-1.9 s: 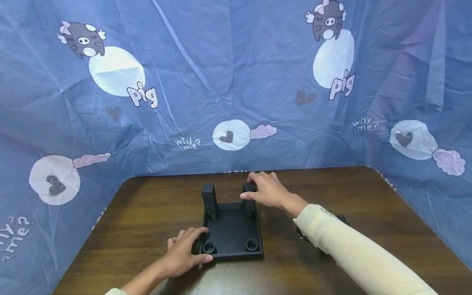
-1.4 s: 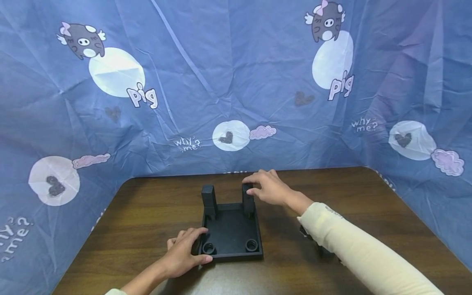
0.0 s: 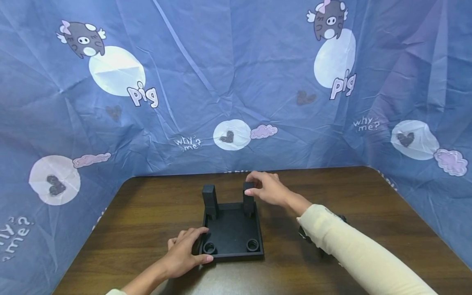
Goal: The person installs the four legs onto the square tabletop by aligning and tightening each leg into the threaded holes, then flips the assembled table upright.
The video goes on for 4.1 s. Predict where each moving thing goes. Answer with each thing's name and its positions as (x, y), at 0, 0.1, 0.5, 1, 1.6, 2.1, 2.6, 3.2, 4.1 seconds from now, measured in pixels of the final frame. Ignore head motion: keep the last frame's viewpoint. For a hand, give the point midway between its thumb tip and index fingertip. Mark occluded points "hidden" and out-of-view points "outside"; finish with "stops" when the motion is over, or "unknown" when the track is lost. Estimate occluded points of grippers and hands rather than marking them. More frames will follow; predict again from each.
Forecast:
right hand: (243, 186) (242, 186) (241, 185) (247, 183) (271, 191) (279, 197) (288, 205) (297, 212) (313, 225)

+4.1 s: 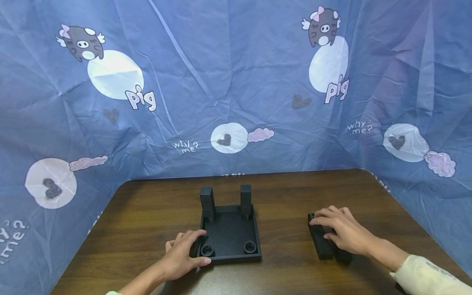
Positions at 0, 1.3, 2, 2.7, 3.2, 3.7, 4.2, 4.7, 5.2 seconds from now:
black square table leg: (320, 238) (320, 239) (311, 239) (303, 218) (295, 217) (283, 219) (265, 223) (252, 231) (250, 233)
right hand: (309, 226) (316, 241) (304, 230) (299, 209) (294, 206) (282, 208) (266, 211) (251, 217) (250, 220)

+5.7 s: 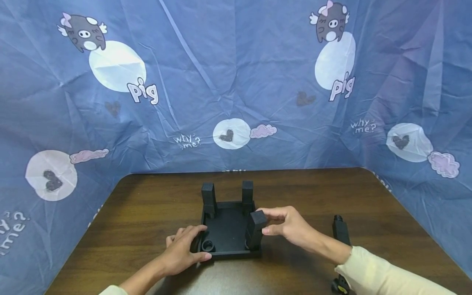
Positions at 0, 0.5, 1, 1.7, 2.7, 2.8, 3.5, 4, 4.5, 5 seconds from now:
right hand: (254, 217) (252, 215) (252, 217) (249, 219) (244, 216) (244, 218) stops

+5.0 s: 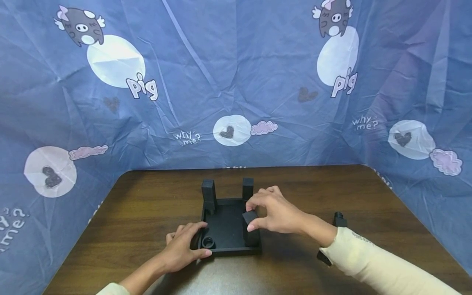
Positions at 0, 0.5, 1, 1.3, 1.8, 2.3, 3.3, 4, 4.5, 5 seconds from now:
right hand: (245, 218) (246, 213) (249, 219) (246, 214) (248, 218) (246, 212) (245, 216) (247, 218) (249, 211) (274, 209)

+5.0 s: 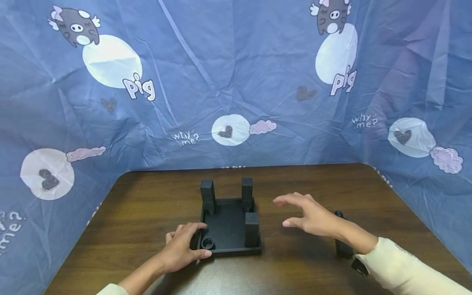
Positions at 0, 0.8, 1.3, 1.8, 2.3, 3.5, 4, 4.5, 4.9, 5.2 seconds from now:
black square table leg: (343, 243) (343, 243) (343, 243) (343, 243) (341, 237) (331, 229) (323, 216) (316, 202) (307, 203) (297, 199)
right hand: (274, 209) (299, 216) (315, 222) (335, 228) (332, 243) (321, 222) (314, 211) (309, 193) (301, 191) (292, 189)

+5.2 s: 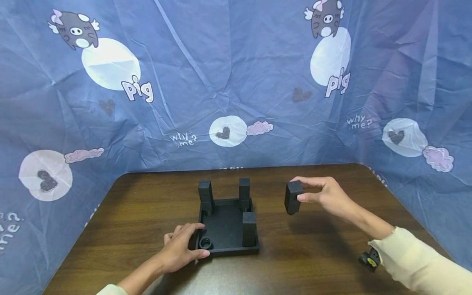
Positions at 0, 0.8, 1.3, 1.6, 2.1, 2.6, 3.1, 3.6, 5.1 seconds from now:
black square table leg: (293, 197) (267, 194) (248, 195) (241, 197) (221, 203) (204, 220) (200, 230) stops
right hand: (288, 188) (264, 184) (246, 187) (238, 189) (217, 195) (201, 208) (195, 216) (199, 217) (195, 222)

